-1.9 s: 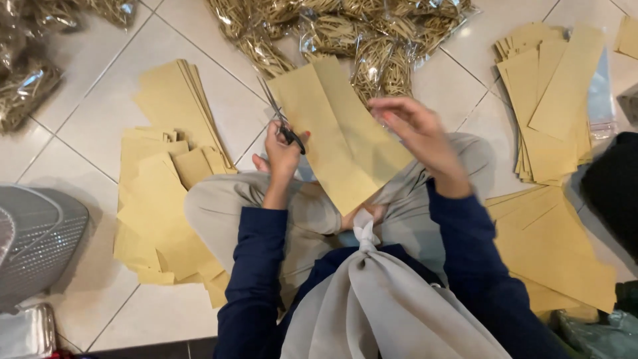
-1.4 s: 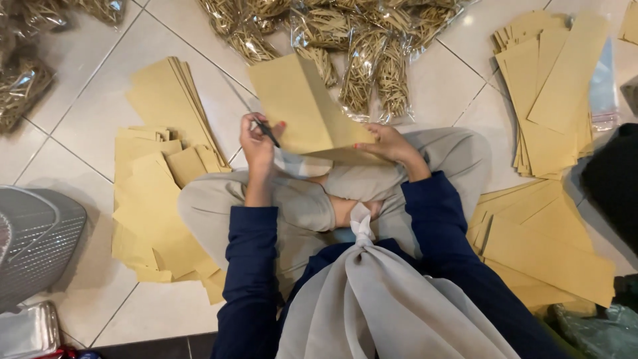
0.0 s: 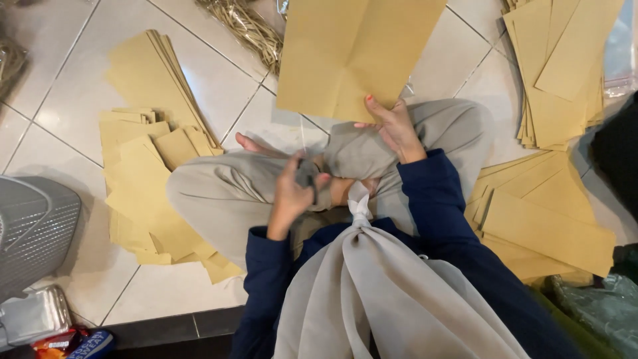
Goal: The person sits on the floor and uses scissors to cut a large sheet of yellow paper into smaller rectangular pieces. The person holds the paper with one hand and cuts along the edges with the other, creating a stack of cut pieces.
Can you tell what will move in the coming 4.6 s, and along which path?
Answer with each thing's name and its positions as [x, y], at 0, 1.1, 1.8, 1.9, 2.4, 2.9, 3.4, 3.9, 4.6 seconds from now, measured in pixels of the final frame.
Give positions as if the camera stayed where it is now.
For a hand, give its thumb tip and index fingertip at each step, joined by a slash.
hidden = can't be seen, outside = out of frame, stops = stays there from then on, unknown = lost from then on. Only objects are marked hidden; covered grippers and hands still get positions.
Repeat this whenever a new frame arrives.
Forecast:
black-handled scissors: [308, 174] [318, 146] stops
large creased yellow paper sheet: [354, 50] [329, 60] [332, 59] [334, 59] [334, 59] [328, 65] [318, 69] [318, 71] [304, 79]
left hand: [325, 170]/[302, 146] [339, 155]/[314, 133] [331, 150]/[313, 135] [332, 150]/[317, 138] [330, 149]/[322, 140] [333, 148]/[322, 140] [326, 148]/[320, 154] [325, 144]/[323, 155] [333, 154]/[314, 137]
right hand: [367, 95]/[365, 89] [345, 112]/[345, 104] [344, 112]/[343, 103] [345, 112]/[344, 103] [346, 110]/[345, 101] [345, 114]/[343, 105] [340, 120]/[338, 111] [339, 120]/[337, 113] [335, 128]/[333, 120]

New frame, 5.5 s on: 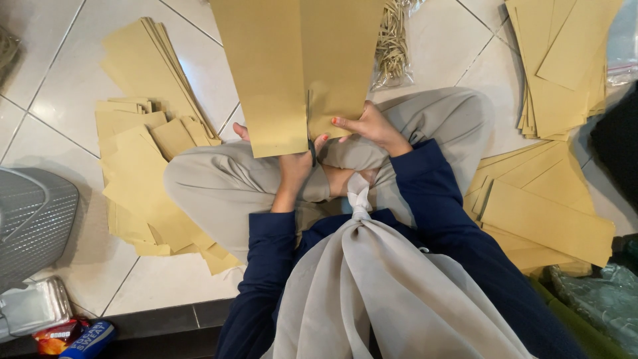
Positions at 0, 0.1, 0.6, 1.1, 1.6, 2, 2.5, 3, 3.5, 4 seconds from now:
left hand: [331, 135]/[305, 115] [331, 136]/[304, 116] [329, 141]/[304, 125] [334, 145]/[309, 122] [328, 142]/[305, 122] [327, 148]/[305, 130] [327, 144]/[300, 126] [303, 166]/[275, 147] [288, 185]/[261, 165] [319, 143]/[289, 123]
right hand: [330, 121]/[328, 110] [331, 121]/[328, 110] [330, 122]/[328, 113] [330, 130]/[327, 121] [330, 127]/[327, 118] [328, 135]/[325, 125] [330, 132]/[326, 122] [330, 137]/[325, 127] stops

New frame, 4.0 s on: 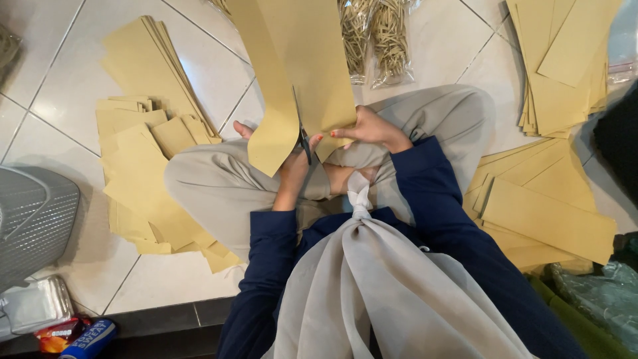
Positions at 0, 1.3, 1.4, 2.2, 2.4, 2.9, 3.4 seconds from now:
large creased yellow paper sheet: [295, 76] [294, 86] [289, 86] [312, 87] [312, 87] [312, 86] [339, 59]
left hand: [320, 141]/[289, 121] [317, 136]/[299, 124] [316, 137]/[299, 125] [331, 142]/[311, 123] [331, 141]/[312, 123] [328, 140]/[311, 124] [323, 129]/[265, 120]
right hand: [330, 137]/[325, 128] [330, 141]/[325, 127] [330, 142]/[324, 128] [331, 125]/[330, 122] [330, 124]/[330, 122] [330, 121]/[331, 121] [354, 91]/[356, 83]

